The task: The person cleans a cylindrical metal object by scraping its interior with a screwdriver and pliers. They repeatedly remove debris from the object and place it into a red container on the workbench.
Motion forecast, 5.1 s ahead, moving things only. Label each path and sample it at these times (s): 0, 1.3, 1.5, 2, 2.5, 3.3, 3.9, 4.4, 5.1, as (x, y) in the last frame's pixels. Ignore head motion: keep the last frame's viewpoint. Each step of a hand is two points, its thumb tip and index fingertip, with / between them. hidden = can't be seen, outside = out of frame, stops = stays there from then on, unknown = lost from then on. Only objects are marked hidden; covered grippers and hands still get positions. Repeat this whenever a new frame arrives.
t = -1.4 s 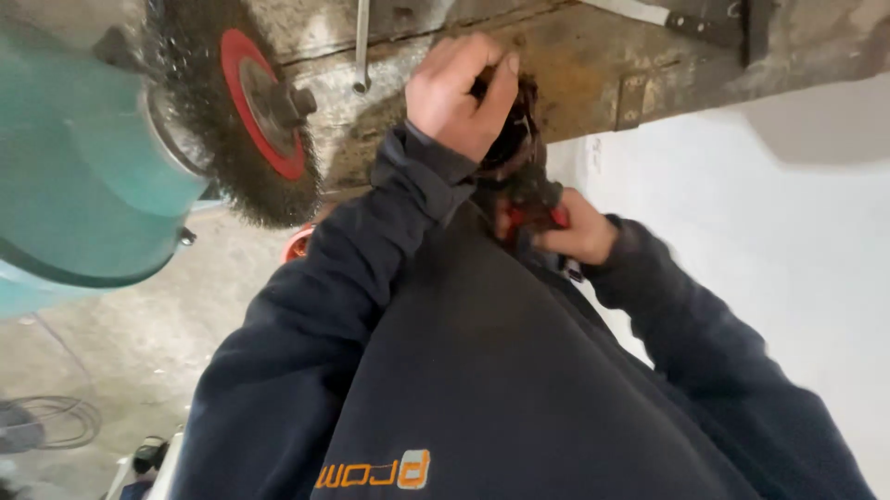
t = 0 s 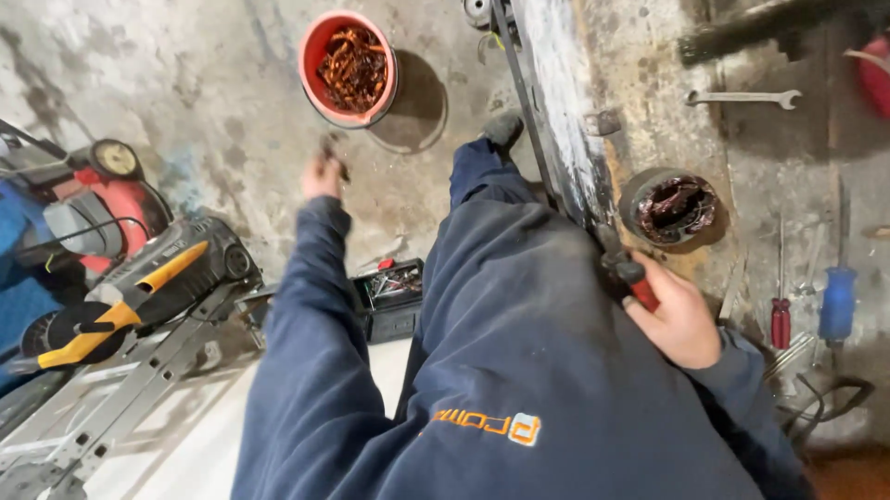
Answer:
cylindrical metal motor stator with copper windings: (674, 210) (674, 210) (655, 230) (642, 225) (637, 220) (614, 236) (613, 231) (619, 236) (633, 254)
red and black cutting pliers: (626, 274) (602, 297) (606, 300) (643, 263) (661, 207) (683, 241) stops
left hand: (334, 159)/(327, 156) (562, 177)/(605, 153) (570, 196)/(609, 191) (565, 198)/(609, 169) (582, 220)/(609, 171) (551, 206)/(585, 190) (557, 211)/(597, 195) (556, 213)/(596, 195) (533, 236)/(612, 209)
right hand: (629, 300)/(633, 250) (575, 305)/(603, 290) (577, 306)/(608, 291) (616, 276)/(656, 264) (635, 218)/(679, 203) (544, 229)/(611, 199) (554, 228)/(606, 199) (557, 231)/(622, 197) (646, 319)/(667, 315)

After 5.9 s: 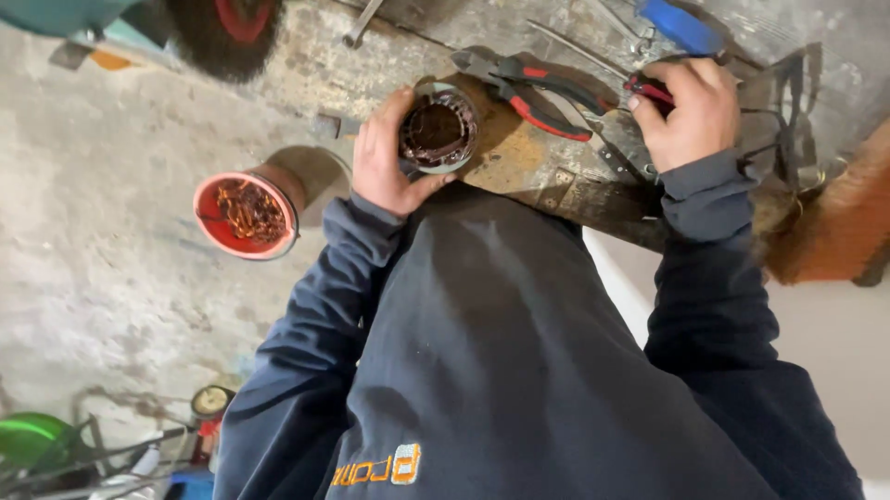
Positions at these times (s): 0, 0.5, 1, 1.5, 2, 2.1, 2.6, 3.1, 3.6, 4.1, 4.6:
cylindrical metal motor stator with copper windings: (437, 129) (451, 123) (458, 120) (456, 121) (449, 133) stops
red-handled screwdriver: (622, 75) (699, 103) (575, 111) (563, 99) (559, 116) (560, 116) (570, 153) (571, 121) (567, 142) stops
left hand: (454, 179)/(405, 95) (463, 172)/(419, 88) (459, 176)/(428, 87) (450, 177)/(425, 90) (458, 169)/(441, 92) (461, 167)/(442, 92) (462, 169)/(442, 96) stops
right hand: (642, 105)/(654, 78) (717, 117)/(730, 95) (614, 123)/(606, 91) (610, 114)/(603, 82) (631, 120)/(589, 90) (629, 123)/(581, 88) (637, 185)/(590, 157) (660, 154)/(582, 126) (642, 159)/(599, 132) (626, 159)/(580, 134) (615, 155)/(582, 131)

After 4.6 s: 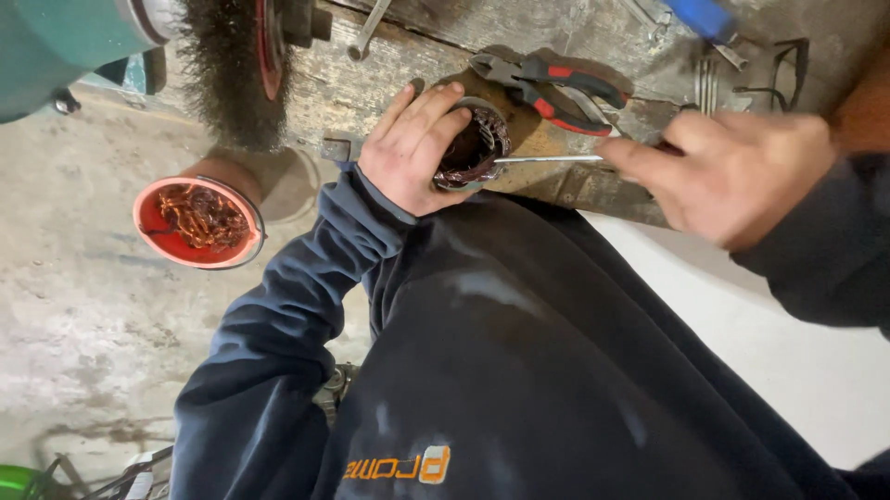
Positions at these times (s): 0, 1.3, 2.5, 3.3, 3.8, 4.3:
cylindrical metal motor stator with copper windings: (467, 143) (455, 144) (444, 142) (448, 143) (447, 143) (456, 144)
red-handled screwdriver: (605, 158) (565, 201) (527, 232) (512, 224) hidden hidden
left hand: (475, 180)/(462, 109) (463, 175)/(451, 117) (442, 189)/(451, 99) (446, 187)/(455, 99) stops
right hand: (651, 170)/(615, 143) (622, 248)/(592, 194) (570, 277)/(543, 227) (551, 263)/(521, 217) (489, 212)/(492, 201) (506, 203)/(514, 204)

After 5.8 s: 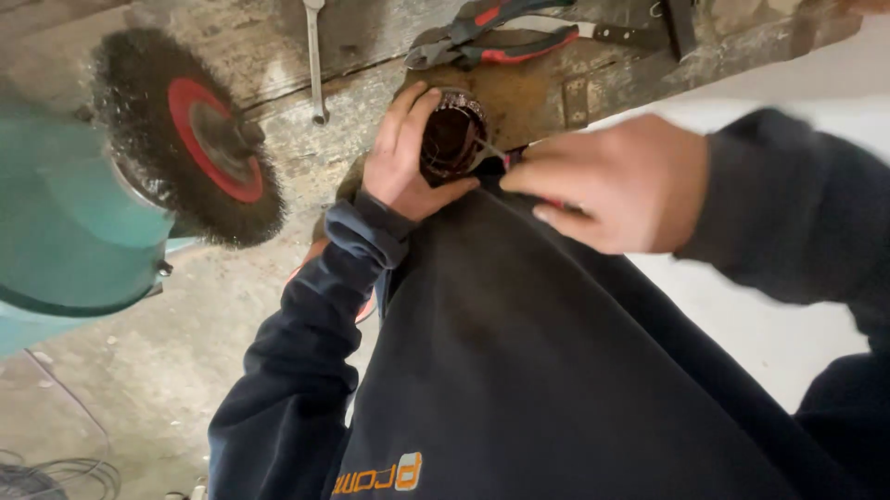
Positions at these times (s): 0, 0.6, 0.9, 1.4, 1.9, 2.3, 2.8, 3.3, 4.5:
cylindrical metal motor stator with copper windings: (451, 135) (455, 148) (453, 145) (449, 149) (449, 153) (447, 155) (458, 162) (474, 154) (450, 150)
red and black cutting pliers: (487, 39) (487, 39) (487, 39) (487, 39) (487, 39) (487, 39) (487, 39) (487, 39) (594, 118)
red-handled screwdriver: (509, 161) (524, 99) (523, 91) (533, 186) (534, 190) (530, 189) (644, 78) outside (489, 4)
left hand: (470, 182)/(435, 90) (467, 173)/(466, 100) (467, 170)/(466, 99) (465, 172)/(467, 103) (458, 177)/(460, 109) (457, 177)/(459, 109) (475, 174)/(453, 120) (513, 160)/(437, 137) (479, 186)/(456, 131)
right hand: (549, 212)/(512, 179) (544, 53)/(536, 108) (551, 93)/(547, 132) (576, 263)/(564, 249) (581, 212)/(550, 195) (581, 201)/(556, 206) (669, 107)/(653, 92) outside (603, 182)/(568, 134)

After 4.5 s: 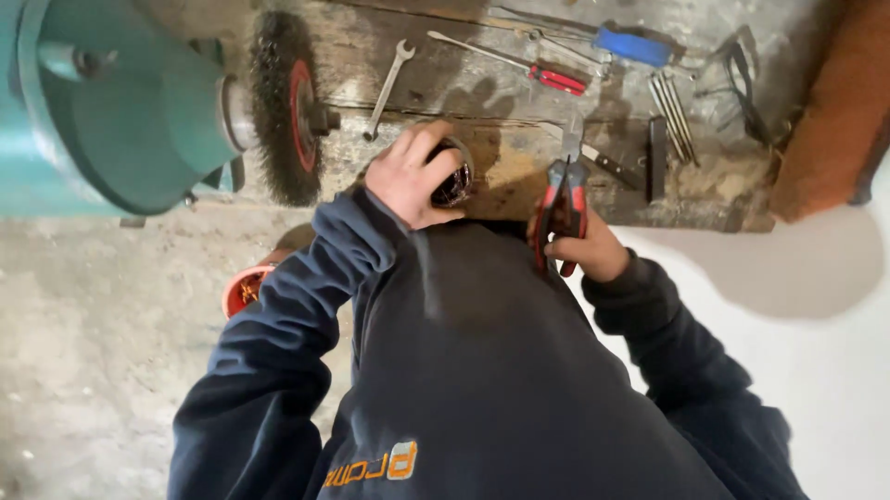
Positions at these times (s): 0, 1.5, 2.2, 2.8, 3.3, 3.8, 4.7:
cylindrical metal motor stator with copper windings: (444, 172) (432, 174) (468, 203) (470, 186) (471, 194) (468, 192) (477, 196)
red and black cutting pliers: (565, 199) (502, 207) (516, 276) (503, 253) (505, 253) (511, 245) (491, 266)
left hand: (453, 215)/(458, 157) (459, 200)/(431, 132) (473, 232)/(497, 168) (470, 221)/(495, 155) (473, 223)/(496, 160) (469, 222)/(493, 161) (470, 227)/(501, 159)
right hand: (555, 253)/(538, 206) (541, 246)/(544, 209) (532, 305)/(519, 290) (515, 292)/(521, 226) (520, 273)/(533, 229) (523, 273)/(540, 227) (502, 308)/(473, 276)

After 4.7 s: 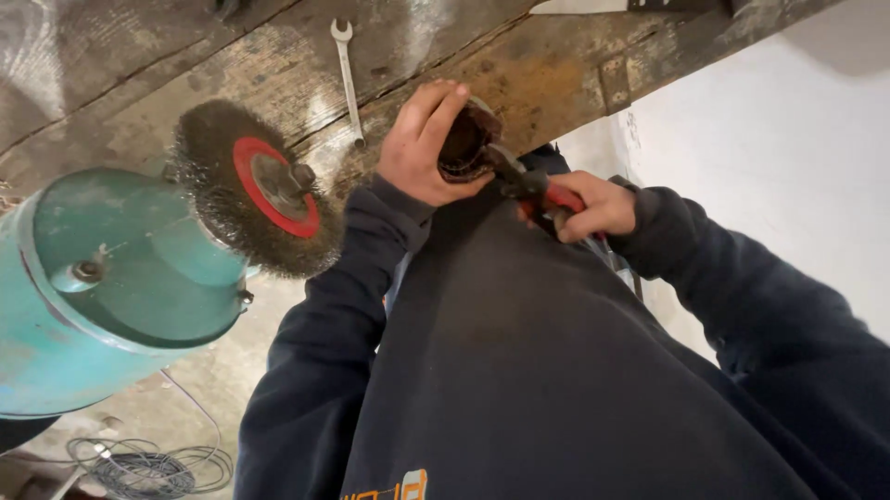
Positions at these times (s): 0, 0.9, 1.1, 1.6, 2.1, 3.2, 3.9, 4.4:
cylindrical metal motor stator with copper windings: (466, 140) (462, 138) (463, 145) (462, 133) (512, 81) (515, 58) (534, 79) (544, 82)
red and black cutting pliers: (541, 190) (516, 203) (509, 198) (590, 185) outside outside (652, 66) (643, 89)
left hand: (484, 170)/(461, 90) (479, 164)/(452, 89) (482, 172)/(458, 98) (490, 172)/(423, 92) (538, 120)/(479, 34) (565, 75)/(487, 17) (565, 112)/(525, 40) (573, 113)/(537, 39)
right hand: (563, 238)/(521, 214) (537, 246)/(501, 214) (536, 245)/(489, 178) (641, 222)/(563, 160) (726, 76)/(671, 27) outside (692, 76)/(624, 23) (679, 114)/(628, 94)

